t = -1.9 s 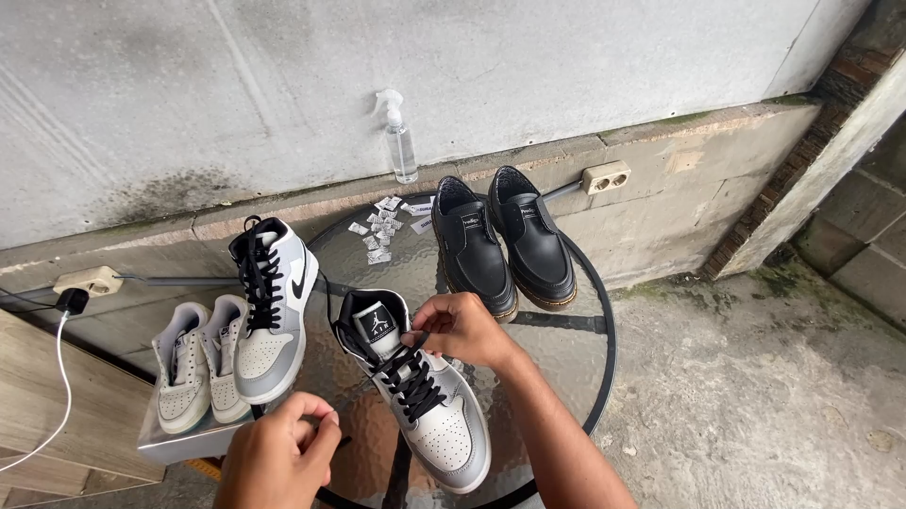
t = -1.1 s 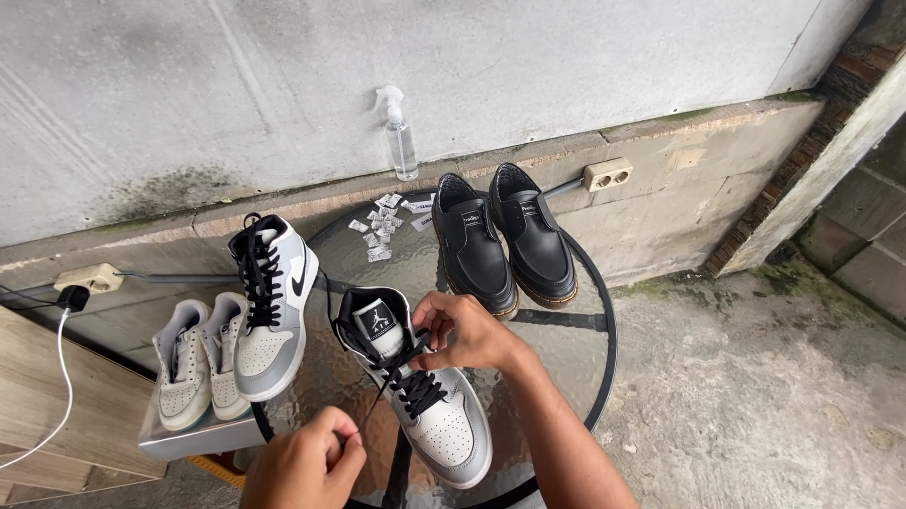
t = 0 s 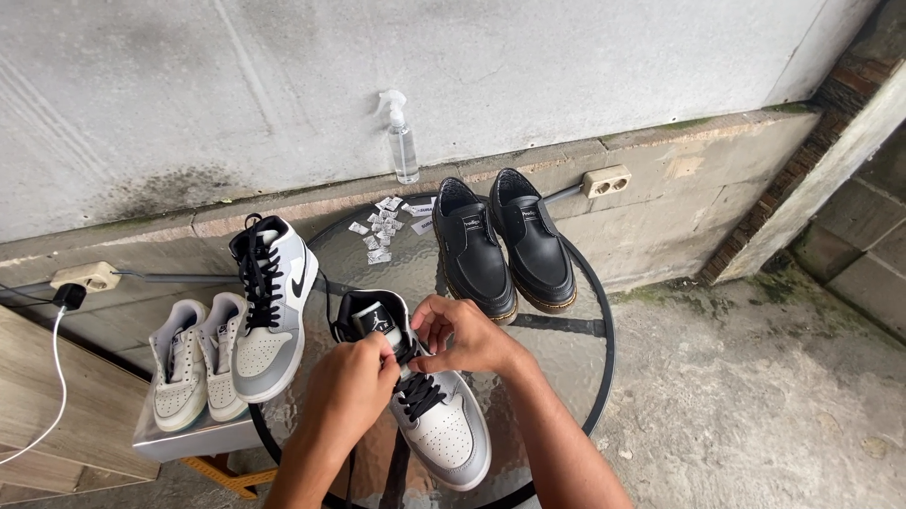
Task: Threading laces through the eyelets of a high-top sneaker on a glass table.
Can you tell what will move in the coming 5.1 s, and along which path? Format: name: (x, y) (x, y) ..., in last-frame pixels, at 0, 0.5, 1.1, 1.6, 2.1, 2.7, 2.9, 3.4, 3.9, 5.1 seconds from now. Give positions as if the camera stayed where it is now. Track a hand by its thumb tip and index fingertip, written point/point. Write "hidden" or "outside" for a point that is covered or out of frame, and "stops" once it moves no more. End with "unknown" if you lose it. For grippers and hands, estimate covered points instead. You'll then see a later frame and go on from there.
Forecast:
grey and white high-top sneaker: (419, 394) (414, 395) (414, 398) (410, 399) (410, 400) (413, 401) (412, 403) (413, 402) (401, 406) (390, 405)
black shoelace: (409, 376) (402, 379) (399, 384) (399, 384) (399, 384) (403, 381) (403, 381) (400, 380) (390, 383) (389, 357)
left hand: (391, 361)/(387, 365) (387, 363)/(387, 363) (380, 312)/(371, 301) (392, 328)/(386, 338) (394, 315)/(397, 318) (376, 358)/(371, 354) (360, 359)/(365, 347) (372, 350)/(379, 356) (394, 300)/(392, 323) (297, 284)/(310, 323)
right hand: (413, 370)/(417, 332) (410, 378)/(408, 317) (412, 383)/(390, 300) (401, 361)/(391, 296) (399, 368)/(390, 291) (401, 324)/(404, 303) (400, 325)/(404, 304) (401, 323)/(405, 303) (389, 339)/(393, 337) (480, 286)/(474, 279)

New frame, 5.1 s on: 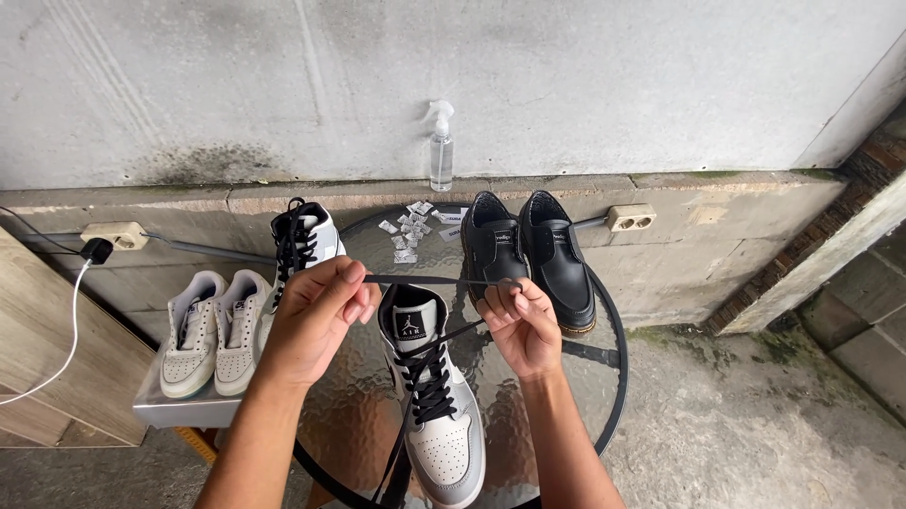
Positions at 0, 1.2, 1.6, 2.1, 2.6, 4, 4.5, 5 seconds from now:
black shoelace: (429, 351) (429, 360) (432, 355) (432, 345) (441, 338) (401, 375) (413, 370) (416, 364)
left hand: (360, 267)/(364, 306) (418, 325)/(418, 318) (425, 318)/(430, 316) (418, 328)/(427, 301) (413, 367)/(413, 349) outside unknown
right hand: (517, 298)/(513, 290) (496, 287)/(478, 285) (519, 284)/(501, 277) (530, 281)/(515, 270) (530, 281)/(518, 269) (429, 401)/(406, 396) (436, 344)/(427, 330) (439, 316)/(417, 313)

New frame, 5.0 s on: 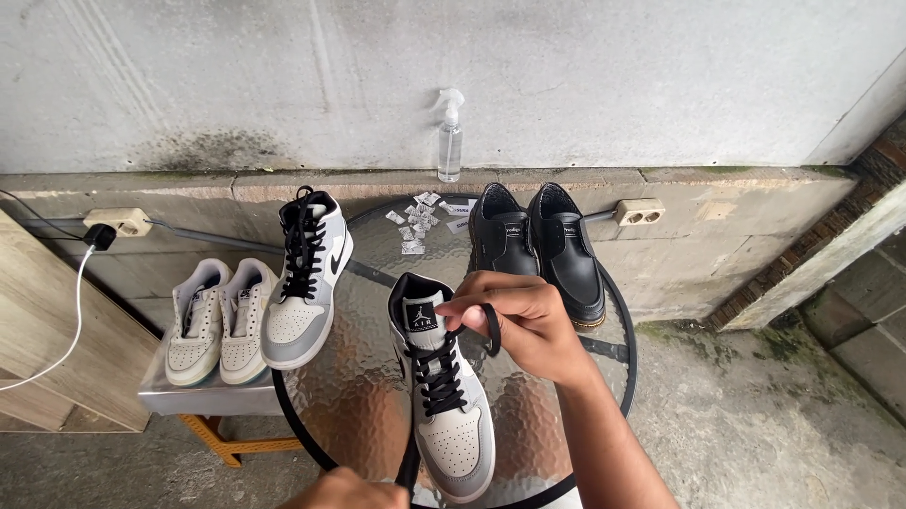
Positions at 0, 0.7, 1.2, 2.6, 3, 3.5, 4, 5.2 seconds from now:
black shoelace: (439, 365) (438, 364) (431, 364) (428, 381) stops
right hand: (463, 316)/(439, 312) (380, 270)/(376, 280) (419, 319)/(425, 330) (425, 346)/(429, 353) (424, 343)/(419, 344) (415, 337)/(403, 338) (412, 339)/(405, 337) (420, 338)/(415, 336)

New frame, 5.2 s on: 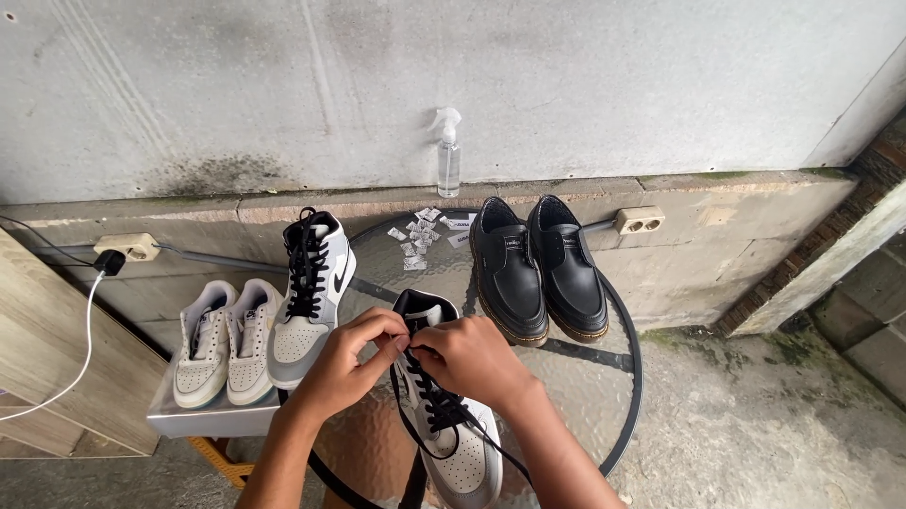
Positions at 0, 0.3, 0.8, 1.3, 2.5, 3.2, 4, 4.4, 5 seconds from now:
left hand: (406, 341)/(408, 344) (403, 338)/(406, 344) (400, 338)/(404, 345) (400, 339)/(404, 345) (404, 338)/(411, 345) (403, 339)/(412, 341) (404, 341)/(403, 336) (383, 367)/(405, 336) (406, 364)/(405, 337)
right hand: (421, 350)/(416, 348) (424, 347)/(425, 348) (440, 353)/(438, 336) (438, 341)/(432, 342) (414, 374)/(415, 381) (417, 348)/(422, 345) (448, 337)/(446, 332) (421, 351)/(421, 344) (444, 347)/(449, 346)

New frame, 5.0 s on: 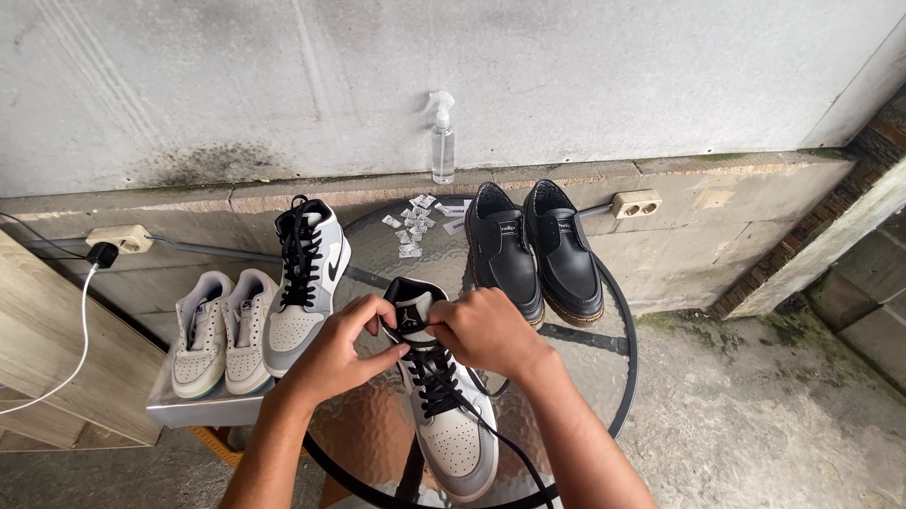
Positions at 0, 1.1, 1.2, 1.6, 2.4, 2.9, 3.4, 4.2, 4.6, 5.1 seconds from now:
black shoelace: (432, 368) (439, 360) (437, 360) (437, 362) (428, 368) (433, 377) (428, 373) (446, 364) (440, 356) (446, 380)
left hand: (397, 353)/(396, 325) (426, 301)/(426, 314) (427, 299)/(423, 312) (425, 295)/(420, 312) (425, 300)/(424, 305) (440, 318)/(436, 311) (376, 270)/(370, 290) (449, 339)/(442, 364) (383, 305)/(373, 338) (462, 339)/(451, 351)
right hand: (436, 335)/(441, 334) (472, 287)/(474, 315) (476, 285)/(479, 312) (484, 302)/(493, 325) (433, 384)/(442, 385) (452, 378)/(459, 386) (449, 383)/(455, 391) (512, 324)/(515, 339) (482, 322)/(484, 336) (460, 326)/(460, 335)

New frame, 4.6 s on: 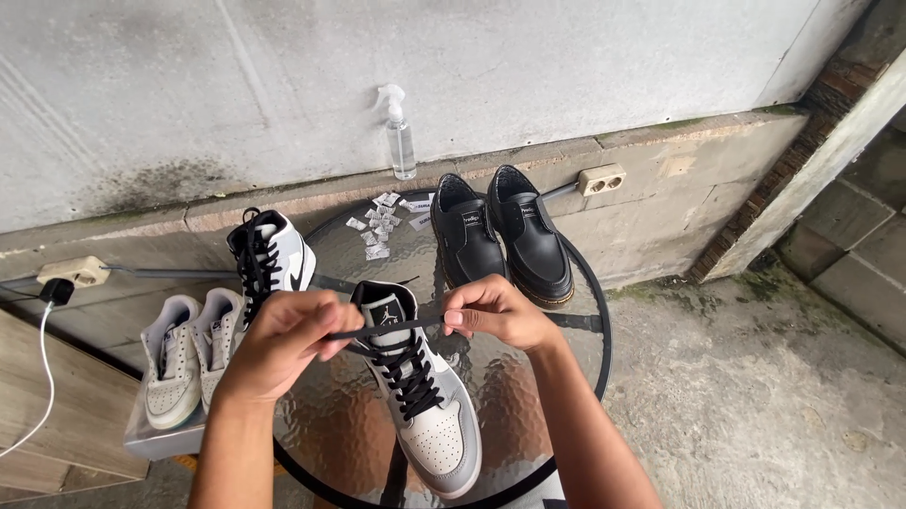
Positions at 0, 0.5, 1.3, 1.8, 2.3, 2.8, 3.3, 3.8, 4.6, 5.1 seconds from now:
black shoelace: (403, 359) (412, 383) (408, 374) (427, 384) (427, 381) (424, 380) (421, 382) (404, 375) (411, 379) (412, 382)
left hand: (336, 315)/(332, 350) (423, 340)/(416, 352) (395, 317)/(398, 332) (408, 321)/(413, 344) (411, 321)/(419, 330) (405, 329)/(414, 332) (401, 334)/(405, 339) (370, 359)/(376, 365) (398, 329)/(392, 336) (394, 342)/(383, 353)
right hand: (444, 319)/(447, 334) (421, 326)/(423, 335) (443, 316)/(433, 311) (447, 317)/(437, 312) (435, 319)/(427, 316) (424, 323)/(423, 311) (410, 321)/(405, 298) stops

